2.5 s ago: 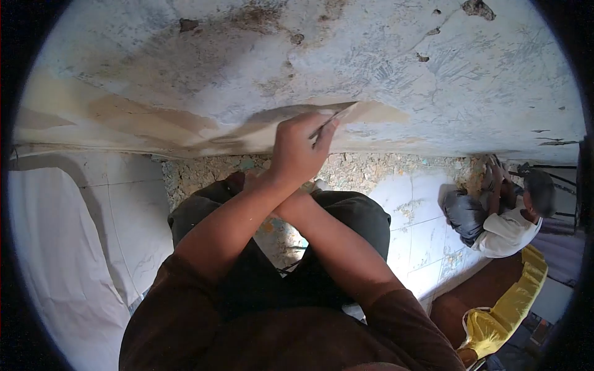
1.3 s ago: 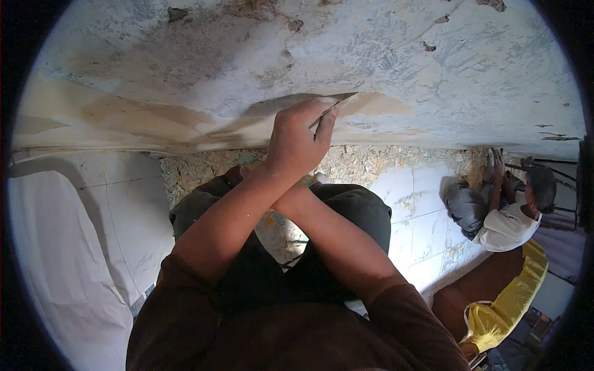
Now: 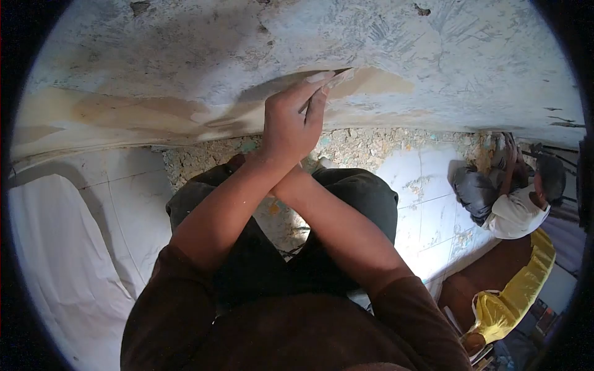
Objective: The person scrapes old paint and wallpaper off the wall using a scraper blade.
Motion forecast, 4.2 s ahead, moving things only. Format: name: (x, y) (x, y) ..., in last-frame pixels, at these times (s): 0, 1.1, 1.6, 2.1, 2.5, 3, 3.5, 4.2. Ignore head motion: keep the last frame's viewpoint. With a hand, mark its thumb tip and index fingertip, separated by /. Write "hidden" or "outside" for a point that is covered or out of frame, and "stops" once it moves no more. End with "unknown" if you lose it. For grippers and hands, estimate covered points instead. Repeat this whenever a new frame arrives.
right hand: (244, 175)/(246, 163) (243, 165)/(245, 161) (238, 174)/(240, 163) (241, 170)/(239, 160) (241, 173)/(243, 169) (239, 172)/(241, 160) (241, 169)/(245, 160) (231, 177)/(231, 161)

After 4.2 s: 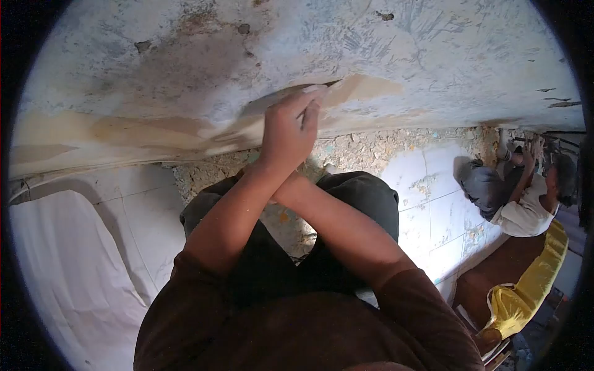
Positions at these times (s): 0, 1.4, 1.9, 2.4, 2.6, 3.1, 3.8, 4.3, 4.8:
left hand: (312, 101)/(315, 88) (316, 103)/(322, 91) (317, 103)/(323, 90) (319, 104)/(324, 91) (313, 104)/(319, 90) (315, 104)/(319, 91) (316, 102)/(317, 92) (326, 100)/(323, 90) (321, 99)/(325, 87)
right hand: (238, 188)/(237, 173) (247, 183)/(242, 172) (245, 180)/(242, 171) (249, 170)/(248, 170) (237, 177)/(236, 172) (243, 180)/(243, 171) stops

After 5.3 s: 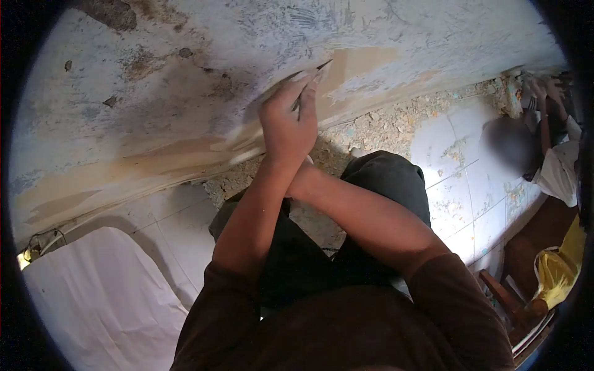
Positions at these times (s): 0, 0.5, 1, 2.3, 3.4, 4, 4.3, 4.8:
metal scraper blade: (313, 79) (313, 79) (305, 78) (330, 83) (275, 129) (280, 111) (269, 112) (255, 114)
left hand: (309, 88)/(306, 77) (302, 85)/(304, 71) (305, 82)/(305, 69) (319, 82)/(322, 70) (266, 149)/(261, 124) (266, 148)/(224, 112) (268, 139)/(265, 138) (249, 126)/(244, 123)
right hand: (260, 190)/(257, 178) (254, 182)/(253, 172) (259, 177)/(257, 163) (272, 177)/(265, 168) (285, 109)/(269, 109) (297, 90)/(280, 92) (278, 89)/(263, 97) (275, 91)/(240, 104)

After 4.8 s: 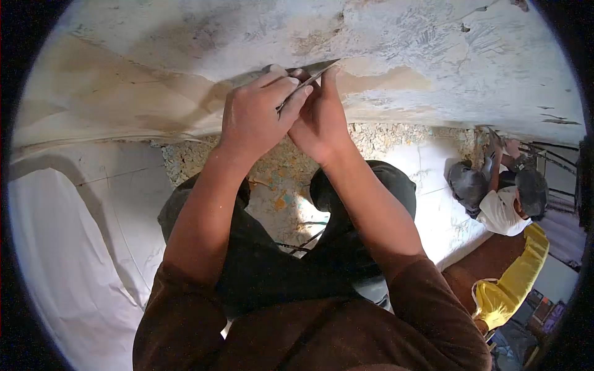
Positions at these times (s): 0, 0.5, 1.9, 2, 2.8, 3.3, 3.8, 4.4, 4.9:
metal scraper blade: (308, 82) (329, 77) (331, 79) (332, 76) (331, 78) (330, 76) (343, 77) (337, 86) (324, 83)
left hand: (306, 90)/(297, 84) (328, 80)/(319, 81) (330, 85)/(334, 61) (324, 85)/(330, 61) (325, 97)/(331, 65) (326, 97)/(329, 66) (341, 96)/(345, 74) (327, 101)/(334, 82) (324, 101)/(326, 72)
right hand: (332, 70)/(289, 65) (347, 66)/(308, 62) (350, 69)/(318, 68) (353, 84)/(342, 71) (312, 102)/(352, 65) (306, 103)/(348, 66) unknown

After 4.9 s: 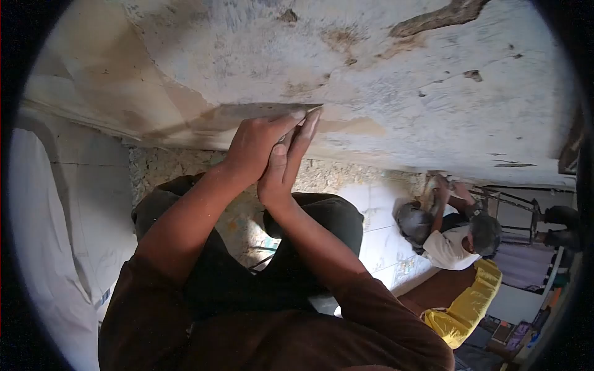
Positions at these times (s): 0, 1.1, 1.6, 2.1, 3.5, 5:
metal scraper blade: (299, 123) (306, 121) (337, 127) (335, 126) (346, 127) (343, 155)
left hand: (295, 139)/(301, 114) (305, 134)/(310, 117) (336, 136)/(337, 128) (338, 135)/(336, 128) (336, 134)/(334, 132) (272, 173)/(275, 156)
right hand: (282, 143)/(317, 113) (286, 135)/(323, 115) (326, 137)/(343, 123) (325, 136)/(341, 122) (335, 136)/(342, 124) (324, 152)/(338, 146)

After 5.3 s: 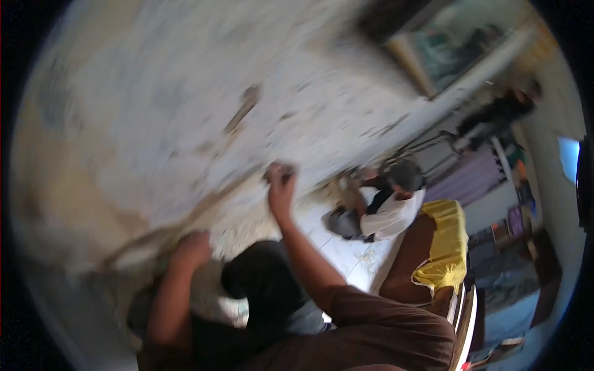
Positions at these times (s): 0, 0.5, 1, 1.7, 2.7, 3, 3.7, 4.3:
metal scraper blade: (283, 174) (306, 176) (247, 183) (193, 221) (173, 203) (161, 212) (161, 209) (155, 209)
left hand: (209, 249)/(205, 237) (214, 254)/(208, 242) (212, 246)/(206, 236) (188, 245)/(185, 235) (203, 225)/(163, 207) (188, 231)/(153, 215) (191, 228)/(155, 211) (189, 226)/(151, 210)
right hand: (272, 167)/(274, 168) (312, 171)/(322, 174) (236, 185)/(255, 179) (209, 215)/(202, 203) (175, 210)/(170, 202) (164, 216)/(160, 212) (161, 213)/(156, 208) (157, 214)/(152, 207)

